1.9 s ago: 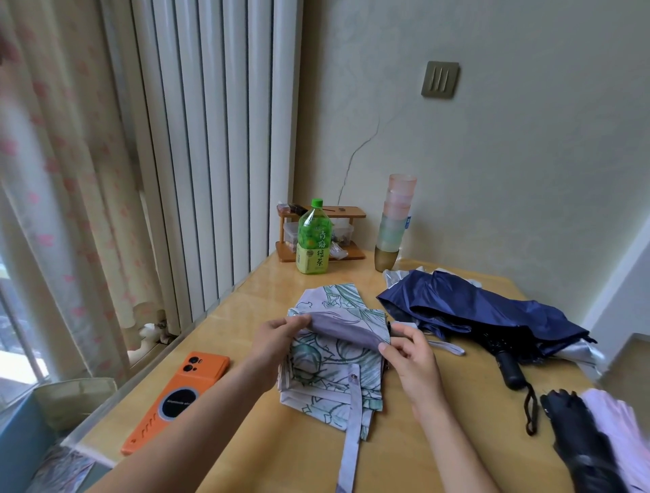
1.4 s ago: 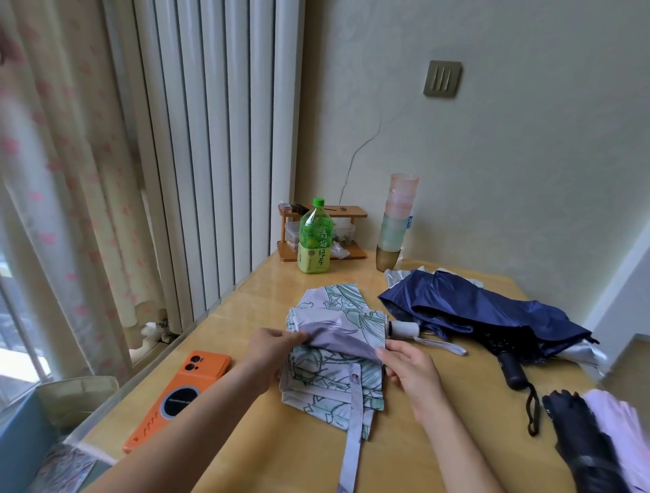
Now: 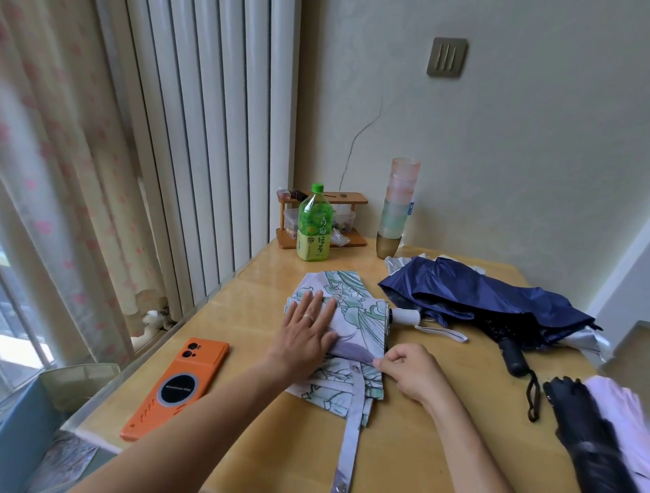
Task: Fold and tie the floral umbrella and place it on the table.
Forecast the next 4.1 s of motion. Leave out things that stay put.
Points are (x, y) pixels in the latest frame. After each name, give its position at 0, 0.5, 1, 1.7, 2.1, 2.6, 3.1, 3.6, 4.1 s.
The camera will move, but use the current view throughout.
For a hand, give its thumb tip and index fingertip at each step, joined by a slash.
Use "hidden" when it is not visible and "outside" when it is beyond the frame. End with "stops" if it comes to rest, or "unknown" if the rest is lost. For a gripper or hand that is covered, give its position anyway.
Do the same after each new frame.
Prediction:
floral folding umbrella: (342, 333) (341, 332) (339, 330) (343, 329) (344, 334) (338, 343) stops
left hand: (338, 327)/(333, 295) (342, 345)/(330, 303) (339, 342)/(330, 300) (339, 340)/(328, 306) (338, 340)/(328, 299) (306, 321)/(305, 319) (303, 304)/(307, 319) (306, 310)/(303, 319) (294, 329)/(284, 337)
right hand: (372, 359)/(385, 370) (367, 352)/(349, 353) (367, 319)/(360, 328) (344, 266)/(364, 256) (351, 275)/(355, 264) (363, 338)/(358, 330) (368, 329)/(378, 327) (375, 329)/(383, 341) (374, 347)/(379, 359)

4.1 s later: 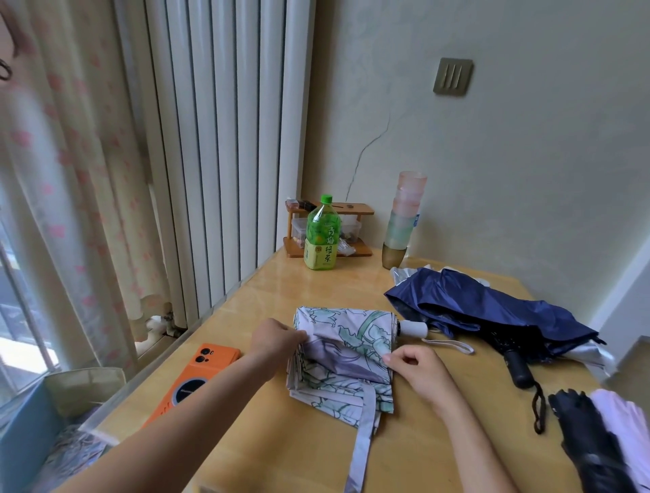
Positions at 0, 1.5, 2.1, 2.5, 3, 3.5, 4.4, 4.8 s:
left hand: (303, 337)/(294, 344) (313, 320)/(320, 301) (323, 307)/(322, 316) (317, 314)/(320, 318) (326, 312)/(324, 319) (323, 339)/(318, 331) (328, 342)/(321, 340) (340, 312)/(338, 295)
right hand: (382, 356)/(386, 368) (390, 338)/(389, 347) (390, 334)/(390, 342) (381, 353)/(392, 358) (388, 342)/(390, 348) (383, 353)/(386, 350) (381, 350)/(381, 354) (376, 361)/(399, 375)

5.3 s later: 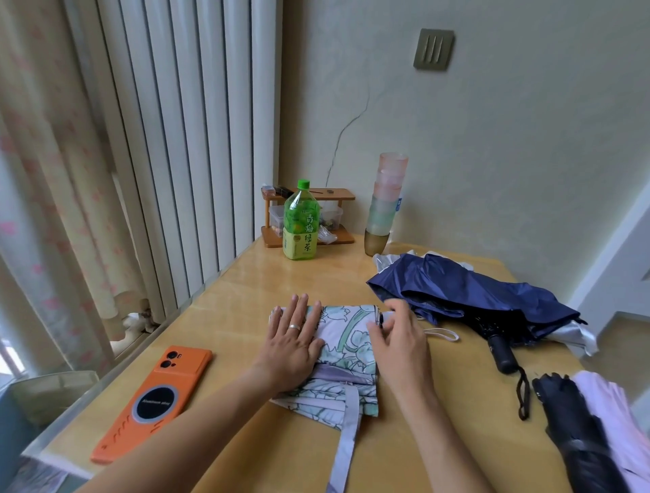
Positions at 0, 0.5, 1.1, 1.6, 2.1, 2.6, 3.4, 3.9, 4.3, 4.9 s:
floral folding umbrella: (336, 352) (330, 354) (327, 350) (329, 350) (332, 353) (328, 356) (326, 353) (321, 335) (327, 342) (328, 349)
left hand: (317, 338)/(312, 310) (326, 339)/(311, 300) (322, 343)/(313, 301) (322, 342)/(313, 305) (323, 345)/(314, 308) (324, 330)/(317, 301) (308, 349)/(307, 319) (306, 338)/(307, 300) (303, 327)/(314, 293) (299, 346)/(308, 310)
right hand: (369, 324)/(383, 309) (331, 307)/(337, 294) (328, 334)/(329, 301) (338, 393)/(329, 361) (367, 308)/(367, 319) (339, 333)/(341, 306) (341, 345)/(357, 328) (340, 340)/(356, 302) (328, 329)/(351, 348) (347, 283)/(360, 347)

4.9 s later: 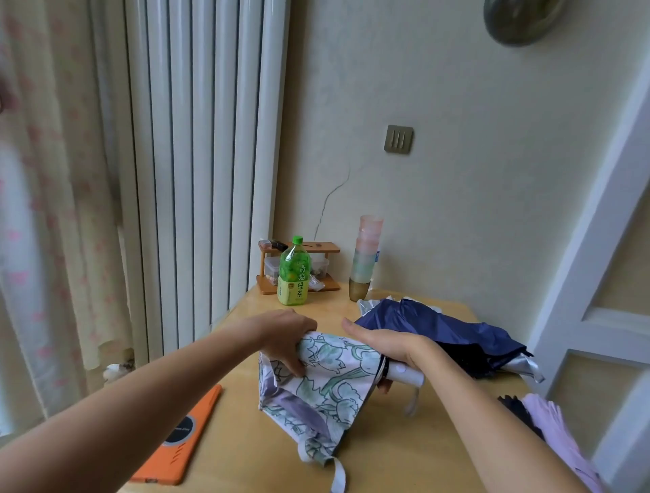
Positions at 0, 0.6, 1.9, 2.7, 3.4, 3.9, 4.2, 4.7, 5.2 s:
floral folding umbrella: (325, 374) (326, 368) (328, 375) (329, 348) (329, 342) (339, 350) (338, 350) (334, 355) (333, 342)
left hand: (301, 374)/(307, 344) (304, 373)/(307, 351) (314, 379)/(308, 364) (315, 367)/(308, 339) (306, 353)/(303, 331) (331, 374)/(309, 352) (314, 367)/(311, 330) (295, 349)/(301, 340) (300, 355)/(304, 342)
right hand: (340, 319)/(351, 373) (339, 314)/(365, 339) (321, 308)/(329, 333) (358, 347)/(351, 329) (321, 355)/(341, 327) (378, 360)/(368, 339) (368, 348)/(362, 335) (356, 376)/(360, 350) (342, 364)/(349, 325)

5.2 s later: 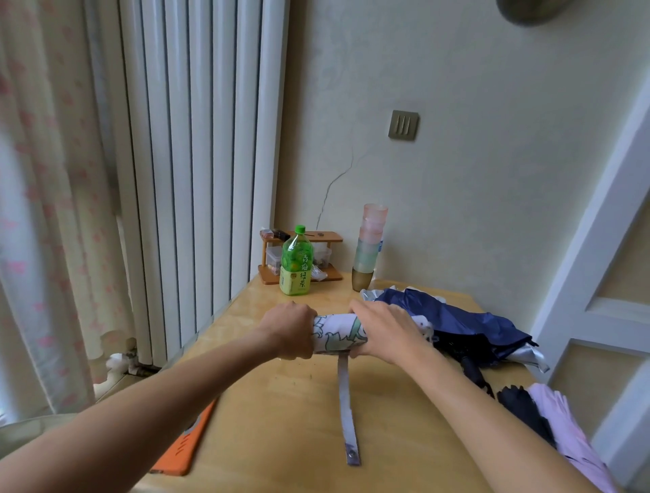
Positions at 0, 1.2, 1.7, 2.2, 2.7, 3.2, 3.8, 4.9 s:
floral folding umbrella: (338, 333) (336, 349) (330, 351) (332, 351) (324, 327) (315, 327) (322, 328) (346, 322)
left hand: (305, 346)/(309, 333) (307, 354)/(308, 338) (297, 373)/(302, 358) (303, 362)/(303, 349) (305, 359)/(299, 351) (297, 363)/(289, 356) (317, 373)/(313, 368) (340, 359)/(325, 344)
right hand: (348, 355)/(355, 316) (337, 373)/(335, 323) (355, 358)/(361, 341) (360, 365)/(359, 345) (353, 319)/(338, 337) (347, 337)/(346, 351) (341, 338)/(349, 354) (345, 320)/(341, 324)

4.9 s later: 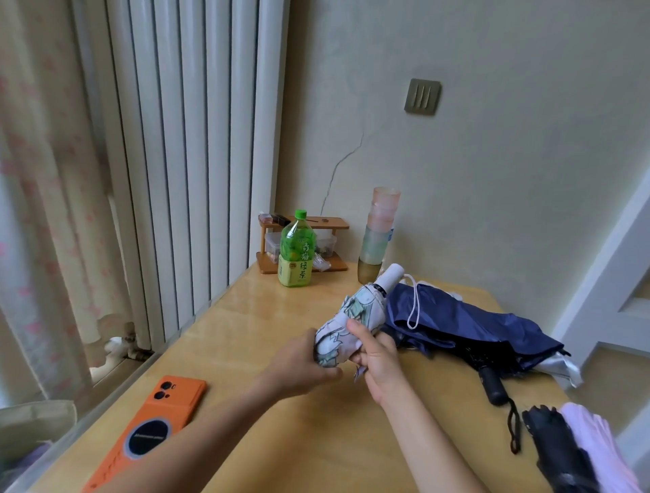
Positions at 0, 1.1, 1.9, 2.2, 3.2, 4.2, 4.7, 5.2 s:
floral folding umbrella: (347, 325) (324, 337) (337, 344) (335, 348) (326, 350) (323, 355) (317, 364) (324, 360)
left hand: (338, 369)/(323, 349) (327, 354)/(327, 355) (351, 351)/(341, 346) (341, 350)/(342, 355) (342, 347)/(344, 351) (341, 343)/(344, 363) (338, 350)/(344, 364) (338, 343)/(340, 355)
right hand: (346, 323)/(341, 326) (343, 340)/(345, 346) (347, 328)/(353, 347) (349, 337)/(341, 343) (341, 342)/(344, 349) (339, 344)/(354, 339) (341, 347)/(347, 337) (341, 341)/(343, 329)

